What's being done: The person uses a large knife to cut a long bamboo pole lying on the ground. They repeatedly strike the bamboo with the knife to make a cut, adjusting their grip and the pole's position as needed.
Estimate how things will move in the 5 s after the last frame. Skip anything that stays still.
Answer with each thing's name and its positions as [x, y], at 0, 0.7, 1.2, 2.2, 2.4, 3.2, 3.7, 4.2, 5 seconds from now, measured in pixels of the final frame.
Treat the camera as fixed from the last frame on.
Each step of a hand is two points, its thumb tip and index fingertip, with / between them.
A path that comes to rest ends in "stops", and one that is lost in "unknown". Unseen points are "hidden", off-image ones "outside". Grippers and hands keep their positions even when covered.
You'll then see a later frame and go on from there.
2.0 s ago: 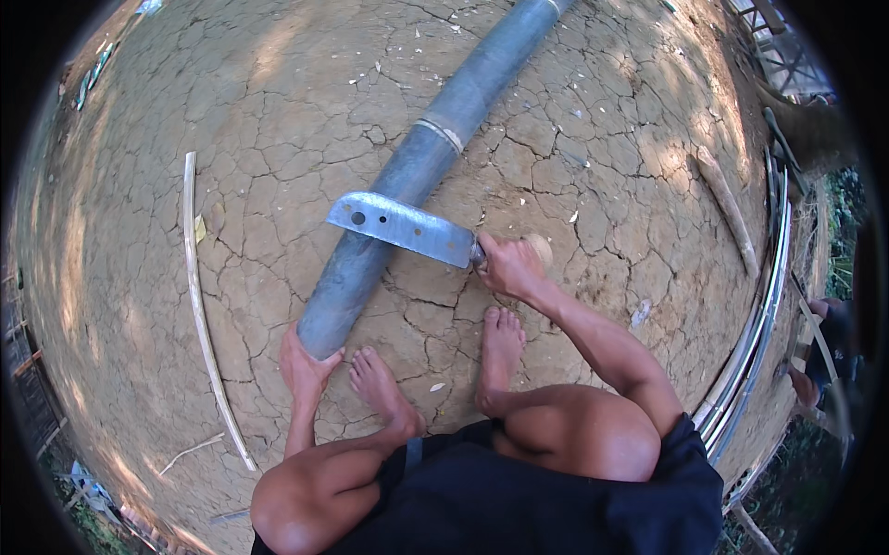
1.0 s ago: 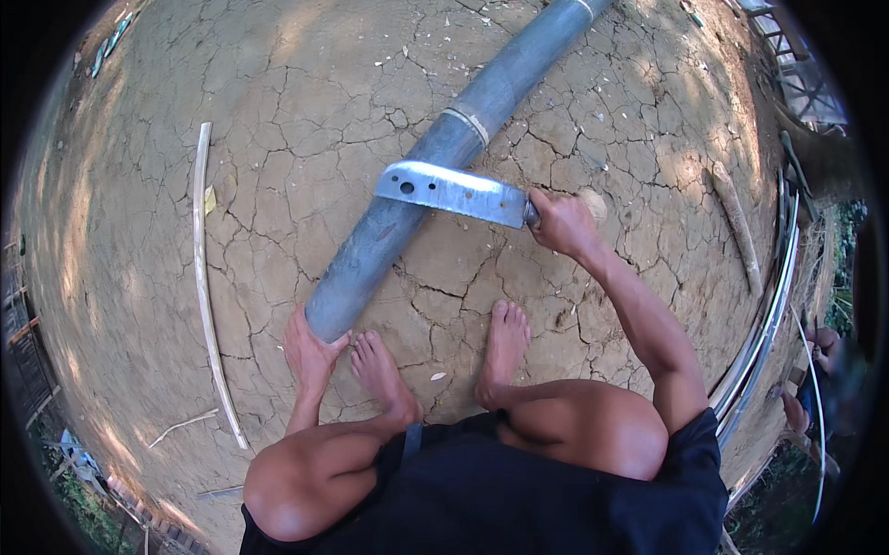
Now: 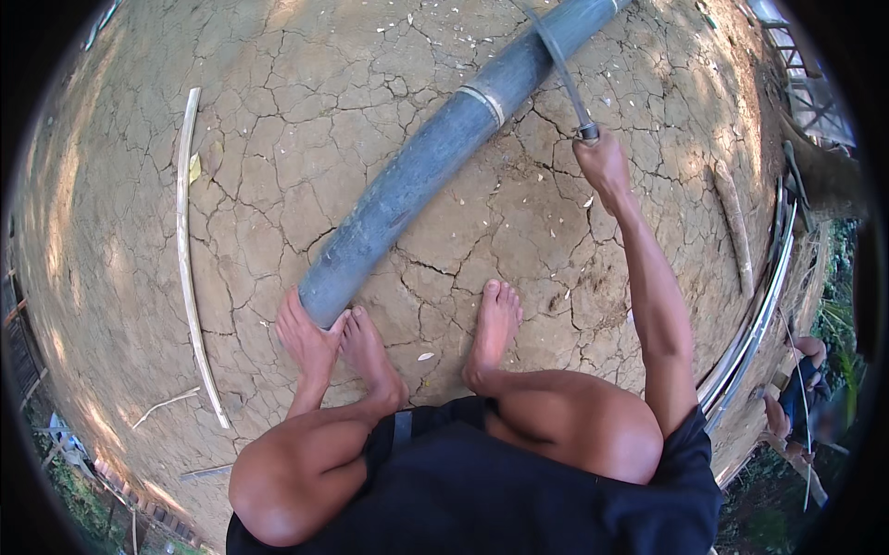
large steel knife with holes in the blade: [565, 76] [451, 194] [545, 107] [487, 160] [503, 143] [505, 136] [528, 133] [494, 179] [487, 175]
left hand: [344, 315]/[294, 290] [338, 303]/[311, 256] [336, 303]/[311, 252] [343, 307]/[311, 257] [346, 306]/[313, 258] [325, 292]/[293, 249] [331, 293]/[301, 253] [342, 307]/[308, 263] [330, 302]/[296, 258]
right hand: [577, 152]/[582, 150] [516, 219]/[520, 204] [549, 181]/[555, 172] [554, 181]/[559, 171] [560, 189]/[563, 178] [542, 197]/[550, 191] [565, 184]/[569, 176] [560, 193]/[561, 183] [550, 194]/[552, 182]

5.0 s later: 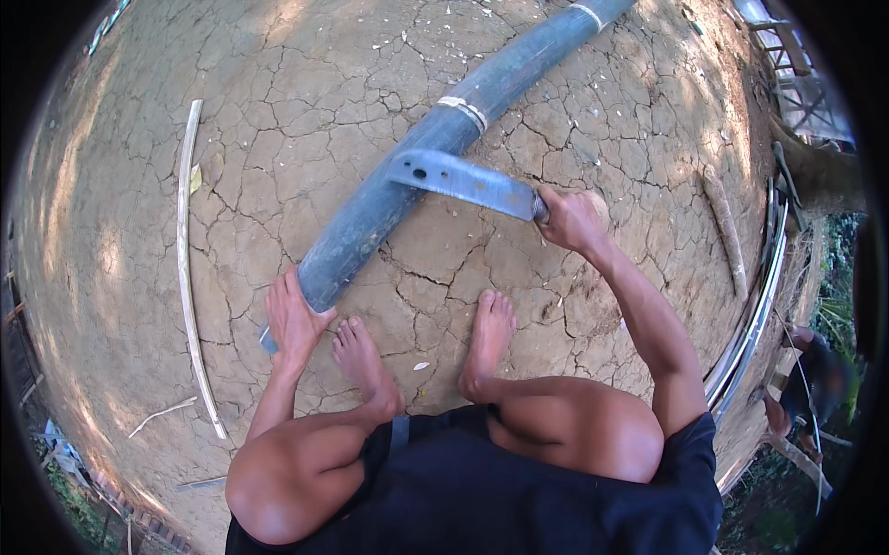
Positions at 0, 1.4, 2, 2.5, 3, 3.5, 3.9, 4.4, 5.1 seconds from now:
large steel knife with holes in the blade: [483, 186] [482, 171] [482, 180] [493, 158] [535, 126] [485, 151] [527, 117] [488, 149] [509, 129]
thick green bamboo pole: [449, 129] [449, 130] [450, 127] [452, 133] [466, 136] [447, 117] [449, 128] [452, 129] [444, 129]
left hand: [328, 309]/[296, 265] [337, 308]/[300, 268] [336, 307]/[304, 264] [346, 311]/[307, 275] [355, 324]/[315, 278] [325, 310]/[290, 264] [349, 312]/[301, 271] [351, 322]/[321, 274] [341, 305]/[296, 268]
right hand: [545, 204]/[547, 193] [536, 199]/[538, 190] [540, 197]/[542, 189] [546, 203]/[549, 194] [562, 182]/[564, 175] [533, 195]/[538, 184] [543, 185]/[548, 179] [531, 199]/[536, 193] [535, 194]/[539, 186]

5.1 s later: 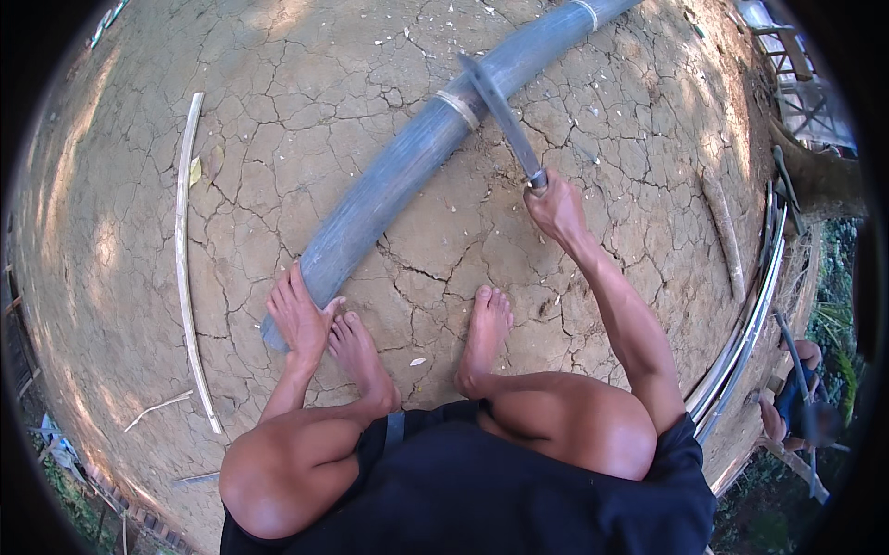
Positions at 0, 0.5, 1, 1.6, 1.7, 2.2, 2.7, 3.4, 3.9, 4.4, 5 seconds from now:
large steel knife with holes in the blade: [510, 126] [515, 128] [485, 185] [550, 152] [549, 152] [549, 158] [527, 141] [506, 186] [486, 195] [517, 158] [479, 176]
thick green bamboo pole: [444, 125] [454, 126] [457, 130] [473, 140] [472, 140] [472, 140] [470, 143] [477, 144] [472, 142] [469, 142] [459, 137]
left hand: [338, 299]/[294, 261] [339, 302]/[300, 266] [340, 310]/[306, 274] [350, 315]/[314, 279] [351, 316]/[316, 280] [353, 316]/[315, 273] [351, 316]/[316, 269] [354, 318]/[321, 276] [351, 318]/[319, 273] [350, 319]/[318, 270] [340, 316]/[316, 265]
right hand: [534, 192]/[538, 184] [542, 188]/[548, 183] [551, 196]/[554, 186] [558, 213]/[566, 215] [554, 217]/[562, 219] [549, 219]/[559, 219] [559, 207]/[562, 198] [572, 217]/[576, 209] [543, 235]/[546, 223] [531, 225]/[540, 216] [523, 222]/[529, 211]

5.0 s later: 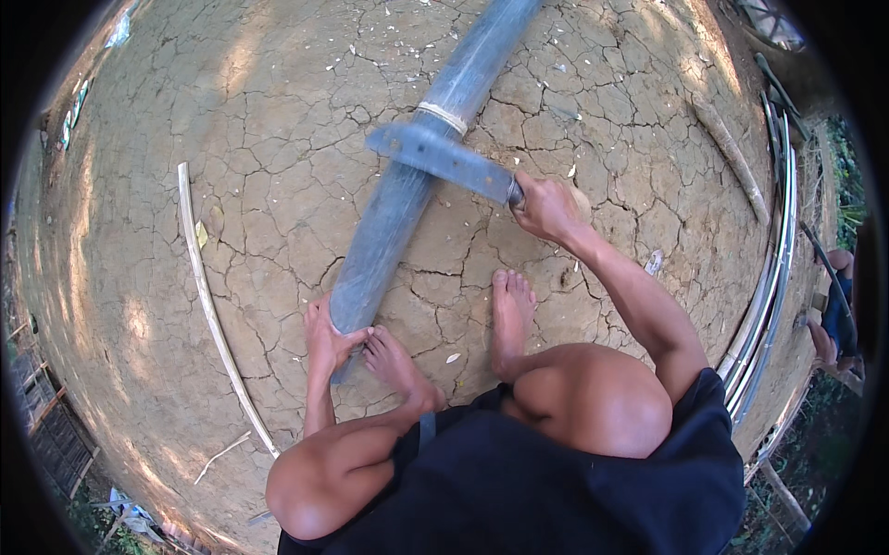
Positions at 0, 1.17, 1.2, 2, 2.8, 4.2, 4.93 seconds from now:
large steel knife with holes in the blade: [463, 166] [486, 101] [474, 114] [477, 113] [526, 72] [533, 196] [480, 181]
thick green bamboo pole: [433, 135] [418, 130] [417, 132] [422, 127] [453, 131] outside [501, 12]
left hand: [368, 334]/[334, 292] [347, 328]/[315, 294] [346, 328]/[314, 294] [355, 326]/[318, 295] [365, 354]/[319, 337] [371, 191]/[384, 196] [340, 181]/[393, 167]
right hand: [518, 199]/[521, 186] [503, 177]/[509, 165] [503, 181]/[509, 168] [524, 162]/[529, 153] [546, 136]/[556, 129] [539, 248]/[549, 244] [520, 232]/[533, 222]

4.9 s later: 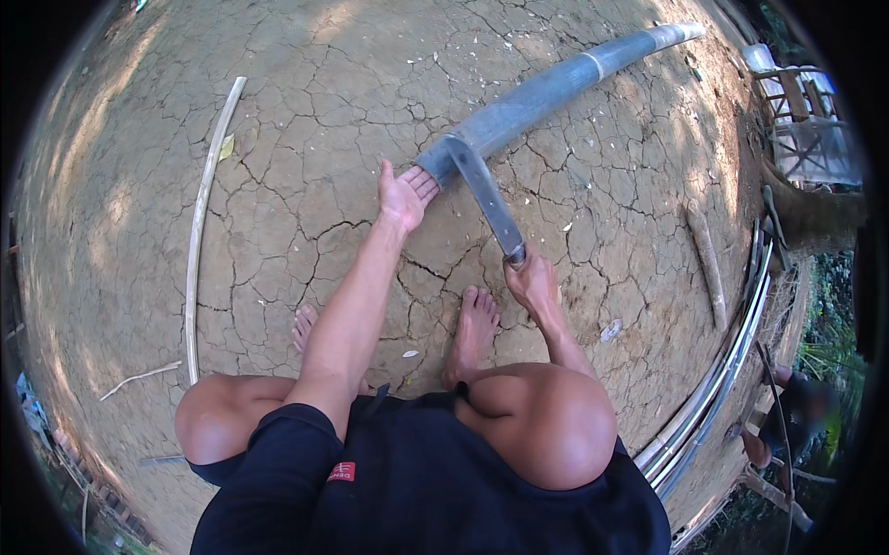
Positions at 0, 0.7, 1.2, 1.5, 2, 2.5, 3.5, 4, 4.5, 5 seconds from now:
large steel knife with holes in the blade: [492, 207] [479, 192] [483, 207] [492, 200] [492, 213] [490, 213] [499, 191] [495, 225] [493, 245] [509, 200]
thick green bamboo pole: [567, 80] [563, 79] [568, 87] [569, 86] [570, 94] [570, 95] [566, 99] [567, 123] [566, 126] [558, 129]
left hand: [380, 157]/[424, 168] [362, 175]/[427, 172] [375, 188]/[439, 186] [376, 189]/[440, 186] [385, 193]/[446, 194] [385, 194]/[441, 193] [386, 190]/[439, 192] [405, 212]/[460, 214] [402, 212]/[457, 214] unknown
right hand: [509, 260]/[523, 257] [522, 224]/[528, 217] [527, 233]/[533, 224] [531, 232]/[538, 224] [536, 242]/[543, 234] [535, 243]/[541, 234] [522, 242]/[527, 232] [540, 258]/[546, 251] [542, 270]/[548, 260] [527, 258]/[532, 248]

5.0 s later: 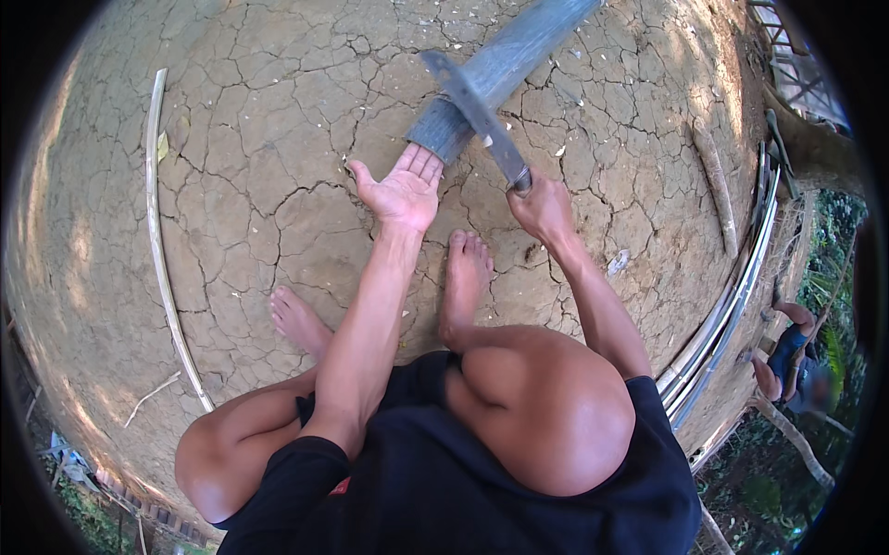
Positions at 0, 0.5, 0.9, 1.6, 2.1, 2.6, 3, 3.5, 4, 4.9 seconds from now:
large steel knife with holes in the blade: [486, 126] [545, 98] [508, 137] [490, 164] [501, 139] [486, 171] [531, 112] [521, 131] [477, 183] [493, 141]
thick green bamboo pole: [535, 39] [526, 43] [544, 38] [551, 31] [553, 30] [545, 35] [550, 43] [537, 51] [531, 52] [520, 46]
right hand: [516, 192]/[521, 179] [538, 165]/[544, 163] [522, 204]/[529, 193] [524, 226]/[533, 216] [539, 192]/[546, 182] [552, 197]/[559, 189] [542, 199]/[549, 191] [541, 200]/[545, 192] [530, 208]/[537, 202] [529, 201]/[537, 193]

